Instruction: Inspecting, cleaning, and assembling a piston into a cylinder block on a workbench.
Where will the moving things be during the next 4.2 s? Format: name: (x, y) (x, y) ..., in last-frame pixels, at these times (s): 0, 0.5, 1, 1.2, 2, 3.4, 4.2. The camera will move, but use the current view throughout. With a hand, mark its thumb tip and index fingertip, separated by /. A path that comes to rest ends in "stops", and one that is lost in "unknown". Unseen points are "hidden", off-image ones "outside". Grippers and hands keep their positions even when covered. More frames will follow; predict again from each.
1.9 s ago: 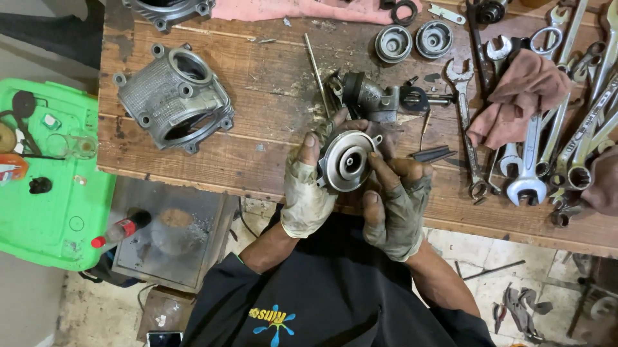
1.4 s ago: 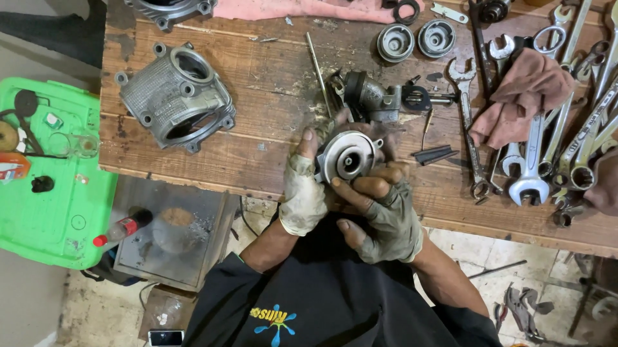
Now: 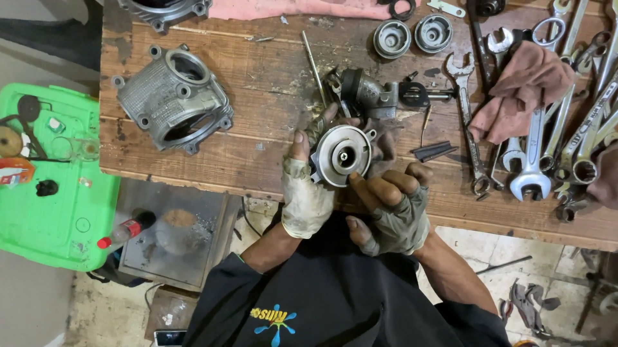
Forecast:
round metal cover with two bolt ears: (344, 156) (353, 169) (357, 167) (357, 166) (351, 160) (355, 163) (353, 167)
left hand: (291, 134)/(329, 107) (316, 135)/(352, 120) (319, 139)/(361, 116) (319, 138)/(359, 117) (305, 135)/(343, 115) (311, 143)/(343, 114) (312, 139)/(350, 116)
right hand: (345, 220)/(353, 176) (355, 205)/(356, 164) (383, 172)/(371, 151) (383, 172)/(373, 145) (367, 205)/(362, 171) (376, 207)/(357, 171) (360, 193)/(354, 152)

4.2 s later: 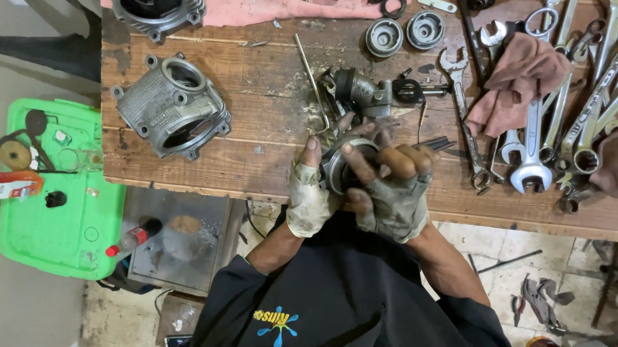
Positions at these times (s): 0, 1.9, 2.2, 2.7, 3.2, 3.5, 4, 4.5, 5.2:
round metal cover with two bolt ears: (350, 166) (348, 157) (343, 160) (353, 165) (337, 159) (343, 150) (343, 146) (347, 142) (366, 145)
left hand: (308, 139)/(344, 115) (317, 126)/(355, 118) (310, 135)/(347, 115) (325, 147)/(358, 119) (286, 135)/(333, 108) (297, 123)/(339, 100) (302, 117)/(345, 98) (300, 141)/(315, 125) (334, 146)/(326, 146)
right hand: (357, 191)/(349, 150) (371, 209)/(384, 196) (379, 211)/(379, 165) (345, 212)/(337, 170) (567, 38)/outside outside outside (540, 37)/outside (407, 139)/(403, 109)

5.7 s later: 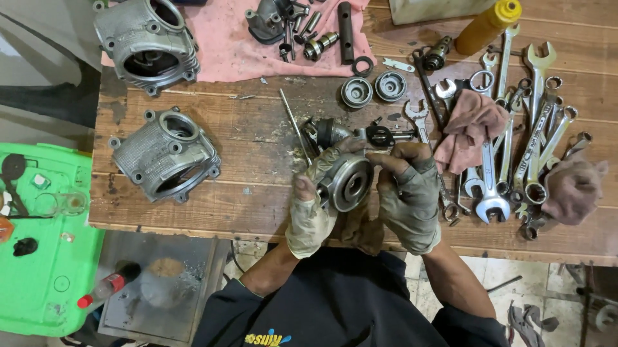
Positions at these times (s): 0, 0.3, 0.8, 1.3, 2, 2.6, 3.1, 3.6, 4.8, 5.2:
round metal cover with two bolt ears: (350, 183) (343, 168) (351, 165) (350, 181) (349, 167) (341, 163) (352, 166) (359, 184) (345, 181) (345, 162)
left hand: (321, 188)/(311, 191) (322, 181)/(312, 184) (335, 179)/(322, 169) (295, 167)/(334, 136) (347, 171)/(295, 140) (284, 151)/(321, 127) (358, 175)/(326, 156) (351, 162)/(333, 150) (312, 171)/(329, 134) (309, 158)/(329, 128)
right hand: (393, 163)/(385, 138) (380, 188)/(372, 166) (352, 208)/(339, 198) (392, 175)/(371, 151) (350, 204)/(341, 186) (388, 188)/(371, 162) (356, 194)/(344, 190) (400, 188)/(380, 162) (386, 192)/(372, 163) (356, 221)/(349, 193)

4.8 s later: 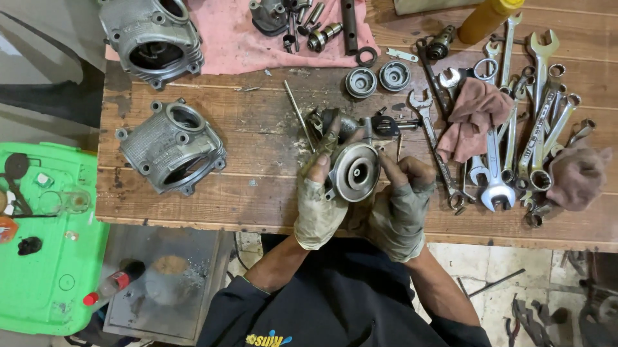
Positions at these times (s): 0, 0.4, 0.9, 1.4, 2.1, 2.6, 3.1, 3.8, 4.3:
round metal cover with two bolt ears: (355, 173) (354, 154) (367, 175) (346, 157) (343, 165) (325, 156) (291, 121) (322, 80) (316, 76)
left hand: (323, 163)/(339, 128) (319, 151)/(338, 121) (351, 161)/(362, 132) (359, 172)/(330, 126) (347, 180)/(322, 121) (289, 169)/(312, 121) (266, 117)/(274, 89) (303, 55)/(308, 50) (329, 74)/(309, 60)
right hand: (396, 183)/(382, 154) (366, 212)/(360, 184) (394, 162)/(371, 149) (386, 173)/(384, 138) (371, 165)/(362, 146) (350, 202)/(347, 170) (395, 191)/(391, 176) (399, 200)/(398, 192) (399, 202)/(393, 189)

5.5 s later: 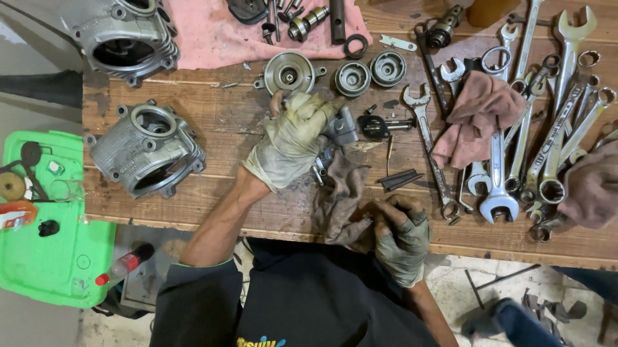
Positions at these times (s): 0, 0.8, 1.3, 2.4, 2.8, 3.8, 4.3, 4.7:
metal intake elbow with black rubber collar: (333, 125) (332, 115) (338, 121) (325, 120) (323, 117) (350, 116) (354, 120) (355, 126)
long thin dark bolt: hidden hidden hidden (378, 151) (381, 146) (372, 164) stops
left hand: (333, 130)/(335, 109) (335, 123)/(338, 86) (329, 126)/(345, 128) (312, 112)/(332, 107) (329, 125)/(339, 124) (346, 139)/(334, 105) (357, 141)/(342, 102) (356, 145)/(344, 105)
right hand: (384, 212)/(378, 198) (382, 213)/(375, 200) (392, 194)/(423, 169) (383, 162)/(418, 126) (394, 152)/(413, 117) (377, 209)/(398, 190) (375, 207)/(386, 188) (374, 207)/(381, 191)

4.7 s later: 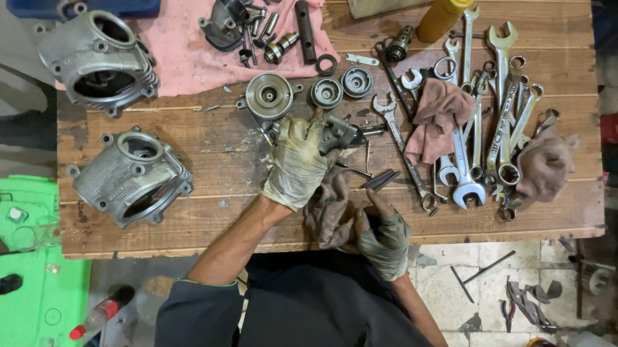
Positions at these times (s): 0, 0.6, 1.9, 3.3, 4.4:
dirty brown rag: (329, 210) (329, 210) (329, 210) (335, 193) (333, 195)
left hand: (338, 153)/(323, 117) (341, 154)/(319, 112) (331, 177)/(324, 140) (328, 210)/(329, 187) (328, 200)/(334, 196)
right hand: (363, 207)/(368, 190) (362, 212)/(368, 194) (341, 224)/(349, 200) (353, 210)/(362, 191) (352, 211)/(361, 214)

